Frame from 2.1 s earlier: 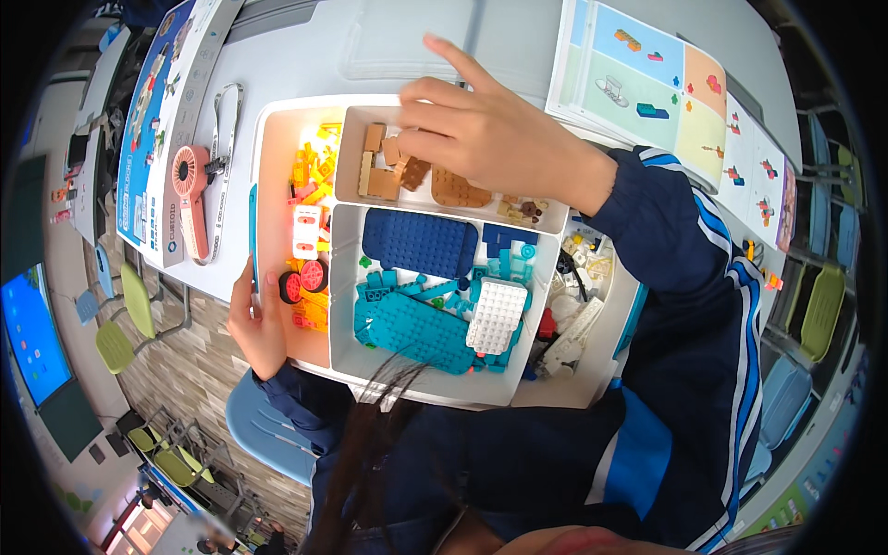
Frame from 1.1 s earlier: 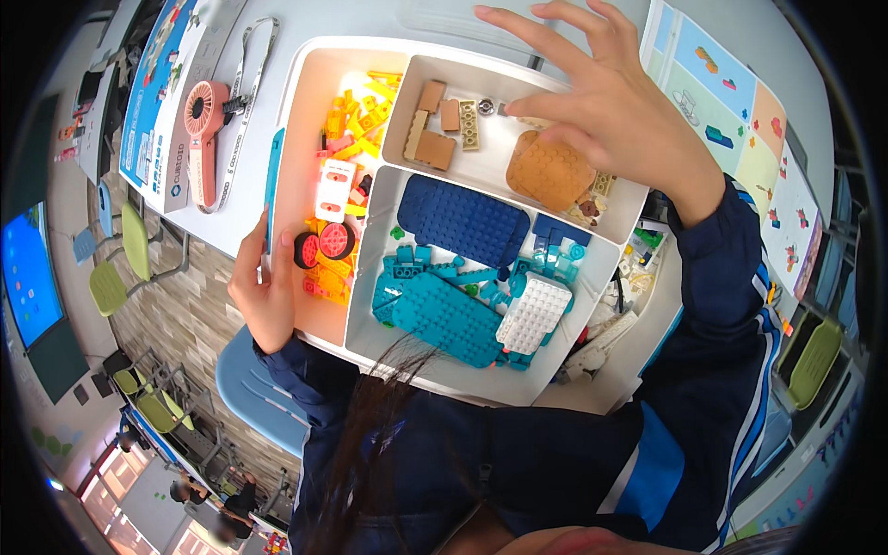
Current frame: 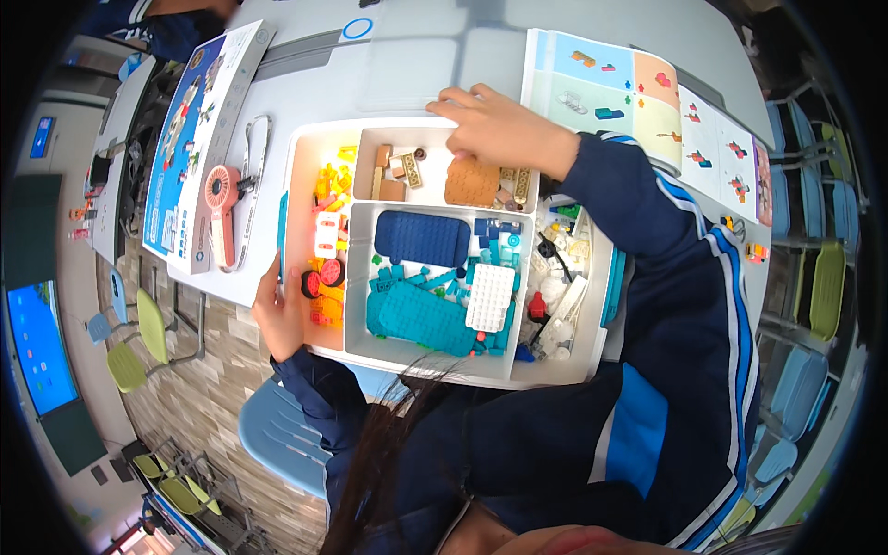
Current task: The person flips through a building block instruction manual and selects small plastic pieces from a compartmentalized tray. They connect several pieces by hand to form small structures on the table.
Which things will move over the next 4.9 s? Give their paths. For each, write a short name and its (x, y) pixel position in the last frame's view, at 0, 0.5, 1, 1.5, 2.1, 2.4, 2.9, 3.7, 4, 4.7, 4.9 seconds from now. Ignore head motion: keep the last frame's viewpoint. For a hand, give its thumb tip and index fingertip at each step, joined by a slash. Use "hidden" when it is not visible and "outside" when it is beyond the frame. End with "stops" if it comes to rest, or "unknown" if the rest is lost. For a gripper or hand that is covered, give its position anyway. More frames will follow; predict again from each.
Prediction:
long tan brick: hidden hidden (431, 188) (396, 325) (404, 331) (384, 316) (361, 328) (374, 330) (378, 333) (392, 353) (390, 353)
yellow rectangular brick: hidden hidden hidden hidden hidden (367, 239) (381, 253) (342, 151) hidden hidden hidden
pink wheel with black tire: (332, 272) (332, 272) (332, 272) (332, 272) (332, 272) (332, 272) (332, 272) (332, 272) (332, 272) (329, 244) (329, 236)
left hand: (292, 270)/(276, 256) (299, 265)/(284, 246) (283, 297)/(252, 284) (412, 336)/(394, 300) (417, 342)/(402, 315) (386, 323)/(378, 289) (368, 340)/(356, 311) (368, 341)/(370, 324) (380, 347)/(371, 328) (396, 364)/(385, 347) (394, 364)/(383, 347)
right hand: (469, 158)/(462, 149) (510, 144)/(464, 142) (462, 197)/(420, 157) (376, 255)/(360, 221) (344, 181)/(342, 168) (372, 255)/(353, 233) (396, 275)/(361, 243) (355, 150)/(331, 153) (355, 148)/(331, 157) (352, 269)/(343, 276) (347, 232)/(338, 232)

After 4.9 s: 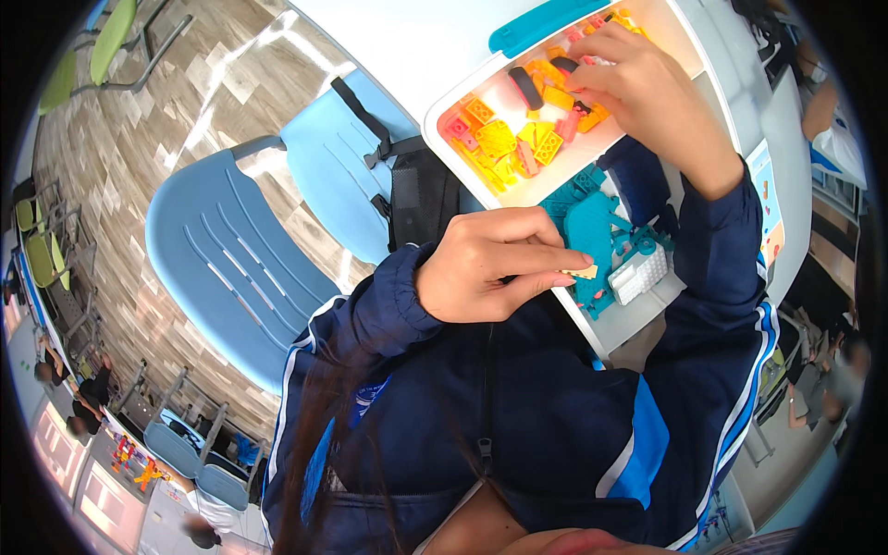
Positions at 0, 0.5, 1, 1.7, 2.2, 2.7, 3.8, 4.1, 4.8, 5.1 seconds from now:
long tan brick: (579, 271) (578, 271) (575, 268) (574, 208) (589, 241) (589, 251) (766, 282) (741, 350) (707, 371) (703, 376)
small yellow brick: hidden hidden hidden (602, 184) (622, 226) (616, 233) hidden hidden (699, 373) (695, 376)
pink wheel with black tire: (569, 69) (598, 65) (581, 68) stops
left hand: (560, 280)/(585, 261) (558, 282)/(582, 262) (553, 283)/(578, 261) (566, 228)/(565, 182) (581, 259)/(588, 214) (584, 257)/(584, 217) (567, 109)/(586, 97) (564, 110)/(577, 100) (559, 82)/(587, 68) (627, 217)/(666, 201)
right hand: (593, 91)/(584, 79) (629, 79)/(614, 54) (602, 92)/(585, 41) (621, 199)/(604, 165) (640, 231)/(624, 207) (634, 232)/(621, 218) (757, 298)/(773, 265) (733, 360)/(750, 342) (701, 379)/(713, 361) (700, 385)/(709, 358)

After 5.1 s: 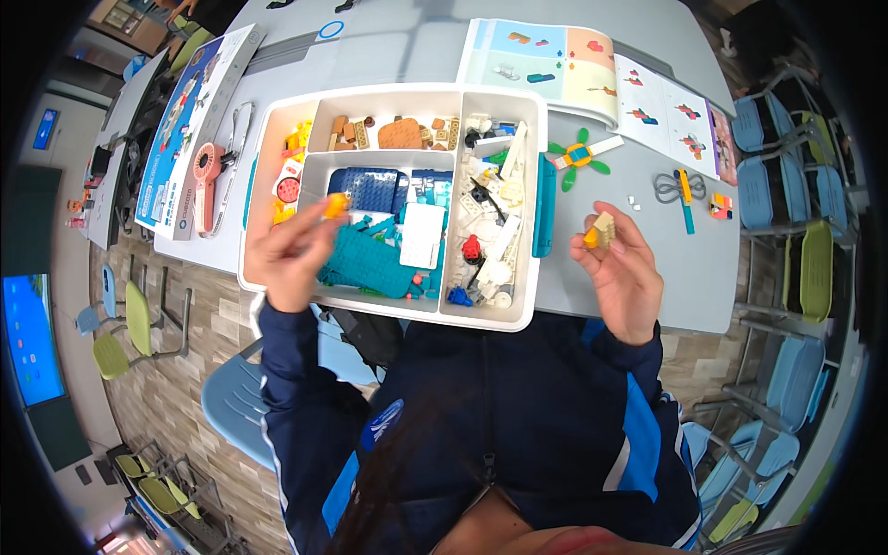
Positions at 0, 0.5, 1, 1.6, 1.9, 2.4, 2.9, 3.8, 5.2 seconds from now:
long tan brick: (604, 228) (528, 255) (522, 250) (534, 262) (549, 245) (581, 227) (589, 226) stops
small yellow brick: (591, 239) (516, 268) (517, 266) (552, 249) (564, 242) (579, 235) stops
small yellow brick: (336, 205) (492, 243) (500, 250) (527, 251) (540, 238) hidden hidden hidden hidden
left hand: (326, 232)/(325, 200) (484, 266)/(473, 225) (494, 268)/(486, 229) (509, 275)/(512, 249) (498, 277)/(501, 248) (359, 264)/(353, 248) (301, 277)/(295, 265) (267, 291)/(259, 282) (317, 271)/(307, 254)
right hand: (619, 238)/(596, 206) (541, 255)/(517, 221) (529, 259)/(509, 227) (535, 266)/(521, 240) (552, 247)/(544, 226) (592, 228)/(593, 218) (600, 225)/(597, 199) (310, 139)/(309, 135) (397, 146)/(376, 134)

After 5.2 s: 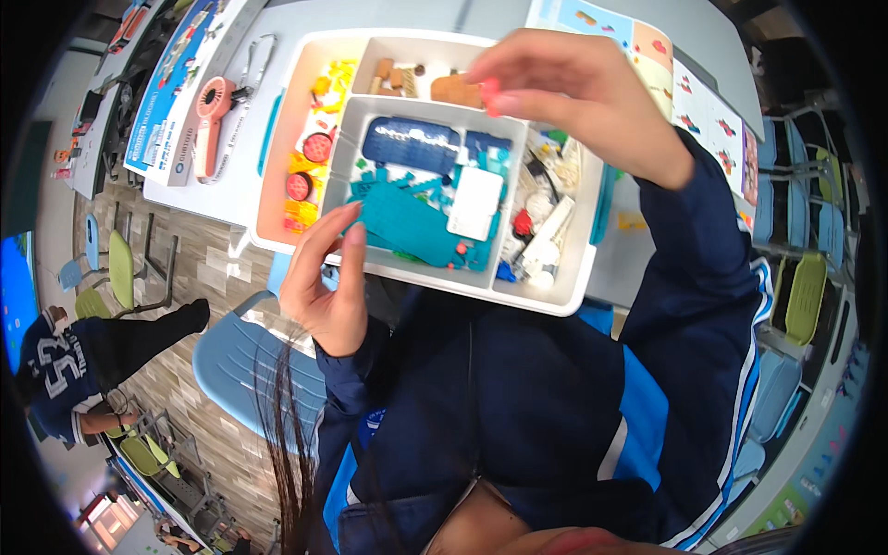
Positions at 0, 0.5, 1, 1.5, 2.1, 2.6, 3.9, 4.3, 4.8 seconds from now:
narrow coral pink plate: (490, 92) (569, 292) (505, 314) (377, 292) (401, 255) (605, 281) (649, 283) stops
tiny teal piece: hidden hidden hidden hidden (459, 193) (659, 271) (659, 280) stops
left hand: (359, 228)/(349, 208) (554, 308)/(560, 281) (502, 320)/(503, 300) (381, 295)/(370, 282) (406, 264)/(394, 242) (602, 294)/(608, 273) (638, 287)/(654, 271) stops
right hand: (502, 105)/(477, 84) (575, 293)/(575, 275) (557, 266)/(544, 239) (440, 184)/(428, 170) (472, 201)/(459, 185) (654, 285)/(658, 270) stops

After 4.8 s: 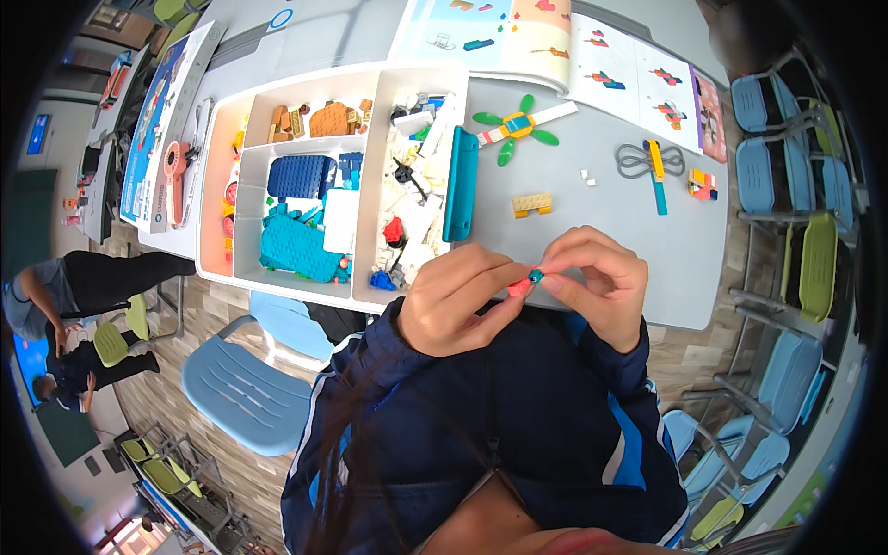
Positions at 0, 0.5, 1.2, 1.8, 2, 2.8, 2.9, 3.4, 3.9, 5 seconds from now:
narrow coral pink plate: (522, 286) (519, 288) (522, 283) (550, 265) (583, 242) (564, 215) stops
tiny teal piece: (536, 276) (531, 281) (538, 280) (565, 262) (595, 239) (571, 213) stops
left hand: (518, 287)/(525, 267) (520, 295)/(523, 274) (519, 286)/(527, 265) (518, 283)/(528, 256) (504, 289)/(515, 261) outside/(232, 552) outside unknown
right hand: (542, 284)/(545, 265) (535, 286)/(541, 272) (534, 293)/(537, 264) (561, 258)/(567, 250) (596, 239)/(597, 231) (570, 222)/(577, 202) stops

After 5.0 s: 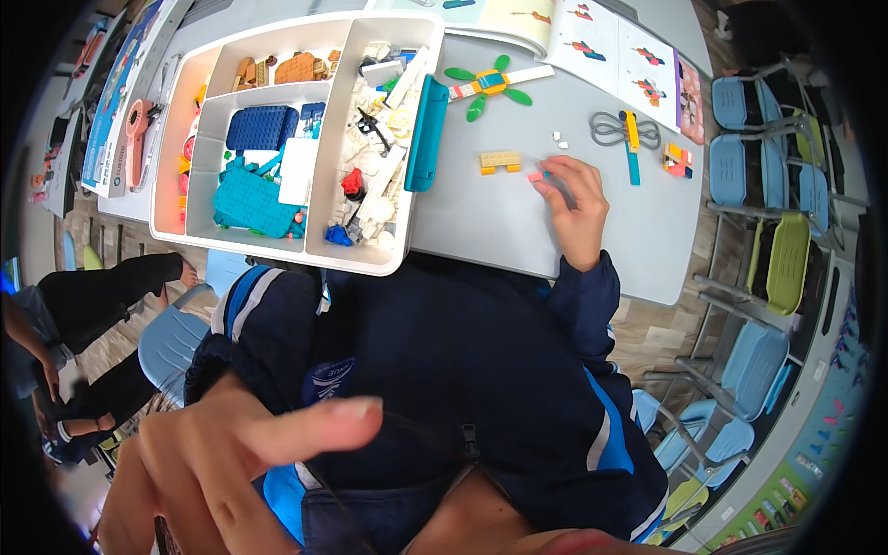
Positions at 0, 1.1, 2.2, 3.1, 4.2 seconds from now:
narrow coral pink plate: (537, 176) (534, 178) (526, 193) (521, 196) (571, 170)
tiny teal piece: (547, 175) (543, 177) hidden hidden (579, 174)
right hand: (543, 185)/(547, 167) (537, 185)/(542, 169) (533, 202)/(534, 186) (529, 209)/(531, 194) (573, 181)/(586, 153)

